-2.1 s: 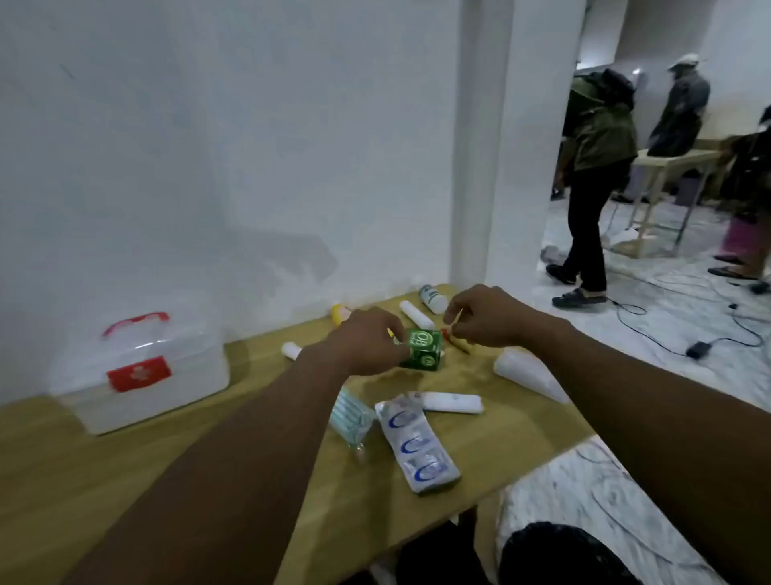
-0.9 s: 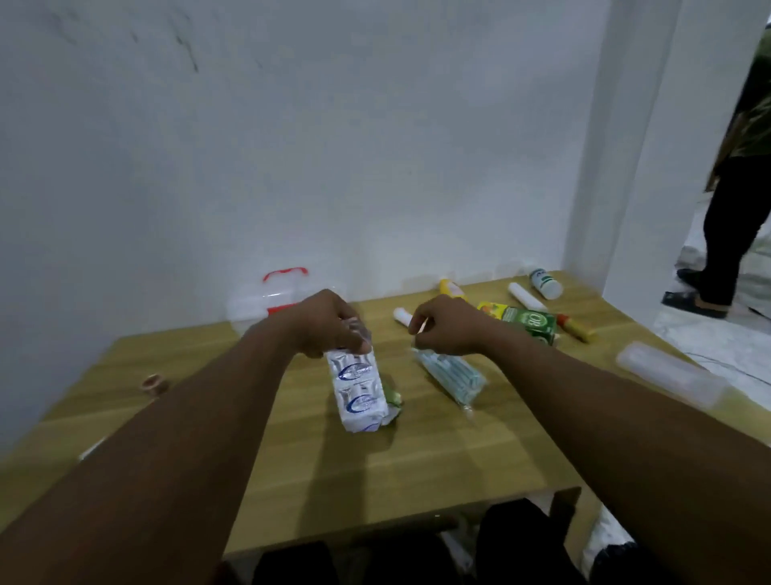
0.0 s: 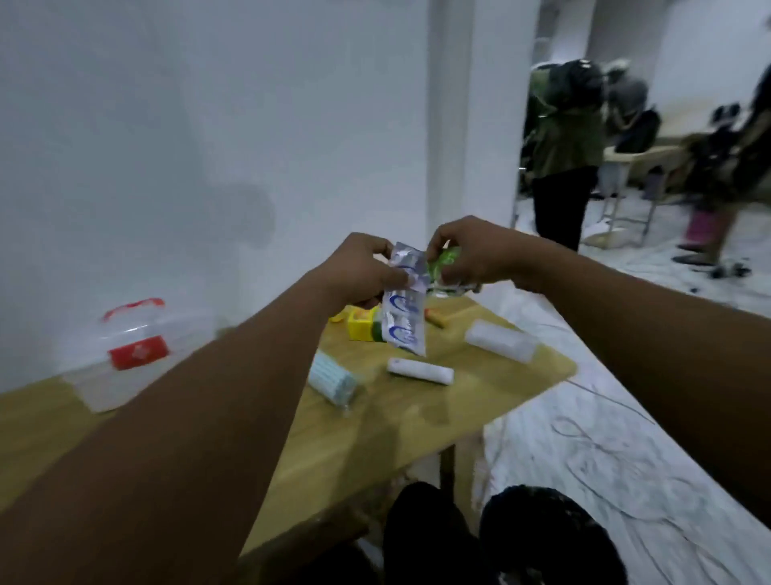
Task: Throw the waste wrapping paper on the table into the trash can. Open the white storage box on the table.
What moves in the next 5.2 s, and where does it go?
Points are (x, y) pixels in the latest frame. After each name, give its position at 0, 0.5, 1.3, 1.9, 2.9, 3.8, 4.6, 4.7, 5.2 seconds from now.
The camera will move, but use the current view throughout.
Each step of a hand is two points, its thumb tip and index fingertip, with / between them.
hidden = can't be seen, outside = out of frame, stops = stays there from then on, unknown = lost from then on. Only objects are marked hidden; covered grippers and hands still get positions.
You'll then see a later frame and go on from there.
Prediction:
silver and blue wrapper: (406, 302) (589, 544) (569, 555) hidden hidden hidden hidden hidden hidden
green foil wrapper: (446, 270) (617, 541) (542, 541) hidden hidden hidden hidden hidden hidden
white storage box with red latch: (142, 356) (142, 356) (142, 356) (142, 356) (136, 343) (136, 353) (130, 388) (137, 387) (171, 403)
left hand: (404, 287)/(398, 277) (579, 516)/(567, 505) (582, 490)/(566, 480) (356, 333)/(356, 337) (81, 345)/(60, 333) (78, 356)/(51, 344) outside/(3, 303) outside/(7, 300) (91, 310)/(101, 339)
right hand: (451, 280)/(435, 268) (627, 549)/(614, 536) (586, 491)/(581, 485) (388, 318)/(376, 316) (130, 336)/(146, 366) (138, 323)/(193, 301) (123, 238)/(194, 261) (140, 229)/(198, 251) (192, 305)/(222, 316)

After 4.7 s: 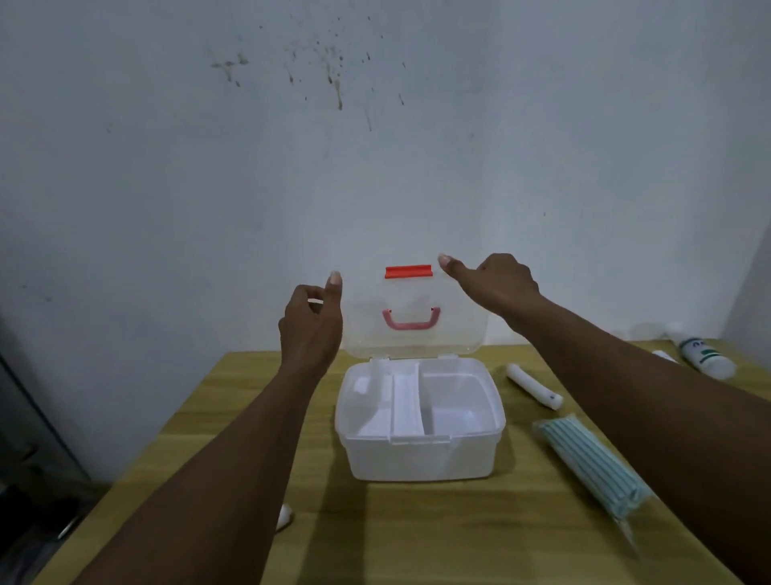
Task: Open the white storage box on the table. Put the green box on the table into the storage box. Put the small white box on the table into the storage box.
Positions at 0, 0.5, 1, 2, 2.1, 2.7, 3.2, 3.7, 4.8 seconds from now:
green and yellow carton: (673, 414) (673, 414) (673, 414) (499, 364) (471, 380) (432, 404) (436, 412) (436, 420) (436, 420)
left hand: (333, 273)/(333, 297) (378, 316)/(373, 339) (566, 327)/(548, 324) (409, 333)/(420, 335) (382, 350)/(395, 350) (358, 376)/(364, 370) (362, 384)/(368, 373) (450, 351)/(452, 338) (573, 347)/(576, 348)
right hand: (441, 253)/(485, 282) (449, 327)/(466, 341) (593, 345)/(604, 338) (508, 378)/(492, 342) (489, 385)/(468, 357) (425, 415)/(424, 387) (443, 393)/(445, 393) (532, 342)/(519, 347) (672, 379)/(667, 344)

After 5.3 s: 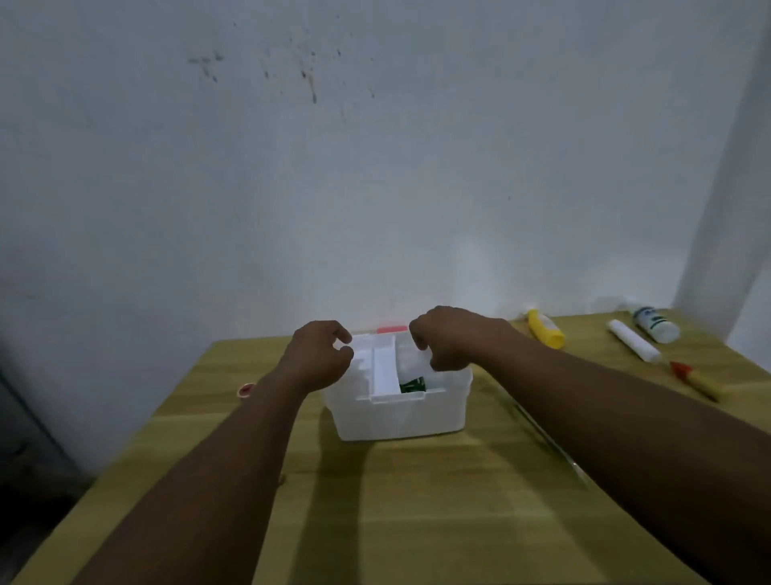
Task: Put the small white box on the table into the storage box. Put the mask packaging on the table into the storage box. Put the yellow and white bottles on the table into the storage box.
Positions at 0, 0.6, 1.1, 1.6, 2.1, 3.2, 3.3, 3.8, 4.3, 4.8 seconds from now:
pack of blue face masks: (542, 434) (542, 434) (542, 434) (502, 310) (418, 379) hidden hidden hidden hidden hidden
white bottle with green label: (654, 322) (654, 322) (654, 322) (654, 322) (654, 322) (654, 322) (654, 322) (654, 322) (654, 322) (656, 291)
left hand: (344, 347)/(348, 338) (345, 357)/(349, 348) (479, 339)/(487, 334) (428, 315)/(435, 308) (343, 348)/(340, 333) (347, 366)/(341, 347) (347, 364)/(341, 345) (483, 311)/(479, 294) (559, 308)/(529, 295) (563, 327)/(536, 322)
right hand: (439, 353)/(426, 344) (417, 349)/(414, 339) (534, 371)/(553, 360) (506, 317)/(500, 293) (422, 385)/(410, 363) (425, 373)/(423, 378) (424, 376)/(422, 376) (573, 300)/(563, 308) (638, 308)/(647, 306) (645, 301)/(656, 290)

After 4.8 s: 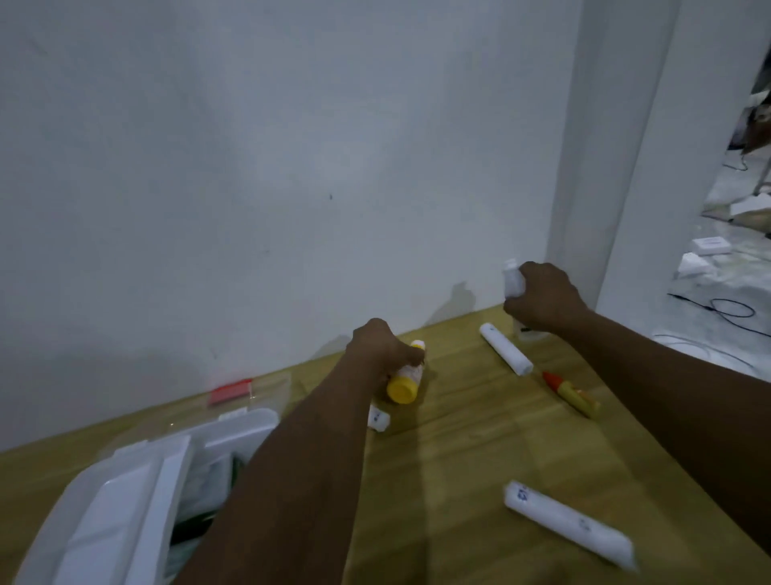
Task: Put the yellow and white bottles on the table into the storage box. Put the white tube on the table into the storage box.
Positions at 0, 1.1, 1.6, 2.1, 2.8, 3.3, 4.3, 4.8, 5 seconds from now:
yellow bottle with white cap: (406, 376) (169, 458) (238, 477) (246, 486) stops
white bottle with green label: (518, 289) (241, 438) stops
long white tube with blue marks: (569, 525) (569, 525) (569, 525) (569, 525) (529, 467) (490, 374) (291, 354) (202, 491) (208, 519)
white tube: (506, 349) (506, 349) (506, 349) (506, 349) (506, 349) (470, 341) (298, 377) (210, 505) hidden
white tube: (378, 417) (378, 417) (378, 417) (378, 417) (378, 417) (378, 417) (287, 371) (200, 504) hidden
left hand: (425, 352)/(395, 351) (170, 472)/(169, 433) (247, 514)/(240, 449) (311, 423)/(282, 395) (394, 436)/(394, 397) (402, 371)/(399, 343) (179, 397)/(183, 371) (112, 435)/(119, 405) (113, 445)/(122, 414)
right hand: (509, 304)/(519, 288) (227, 451)/(238, 399) (267, 423)/(260, 386) (417, 380)/(417, 366) (503, 458)/(517, 456) (459, 359)/(472, 354) (268, 368)/(289, 358) (192, 539)/(187, 489) (203, 557)/(190, 523)

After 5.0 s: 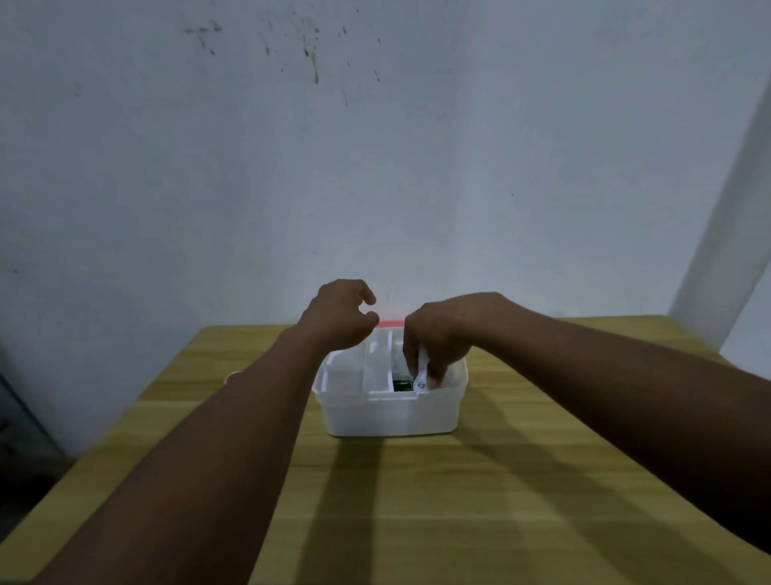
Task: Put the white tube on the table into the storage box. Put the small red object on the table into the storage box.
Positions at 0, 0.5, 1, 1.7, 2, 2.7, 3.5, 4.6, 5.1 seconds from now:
long white tube with blue marks: (422, 372) (419, 375) (423, 379) (428, 386) (443, 378) stops
small yellowish bottle with red cap: hidden hidden hidden hidden hidden hidden hidden (576, 298) (418, 353)
left hand: (372, 314)/(372, 300) (366, 320)/(370, 306) (368, 322)/(372, 308) (382, 323)/(386, 308) (377, 325)/(382, 310) (366, 324)/(369, 307) (416, 308)/(420, 294) (522, 297)/(528, 290) (347, 301)/(356, 295)
right hand: (428, 383)/(411, 370) (423, 381)/(414, 374) (423, 381)/(419, 375) (449, 381)/(431, 363) (460, 365)/(441, 363) (413, 350)/(399, 337) (463, 319)/(442, 317) (569, 293)/(571, 282) (414, 349)/(407, 338)

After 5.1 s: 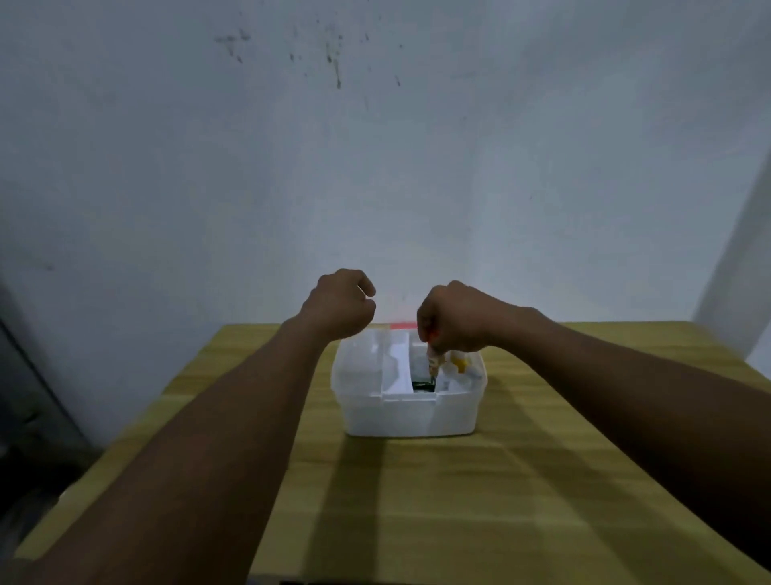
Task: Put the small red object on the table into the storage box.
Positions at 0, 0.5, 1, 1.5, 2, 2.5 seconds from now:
small yellowish bottle with red cap: (435, 355) (433, 370) (437, 377) hidden hidden hidden
white gauze roll: hidden hidden (262, 472) (262, 472) (263, 462) (239, 445)
left hand: (365, 301)/(374, 296) (357, 316)/(365, 310) (318, 327)/(328, 319) (209, 413)/(210, 397) (258, 474)/(246, 451) (247, 449)/(235, 444)
right hand: (431, 350)/(424, 340) (432, 369)/(423, 353) (415, 352)/(417, 343) (253, 383)/(258, 375) (251, 409)/(251, 406) (253, 410)/(255, 403)

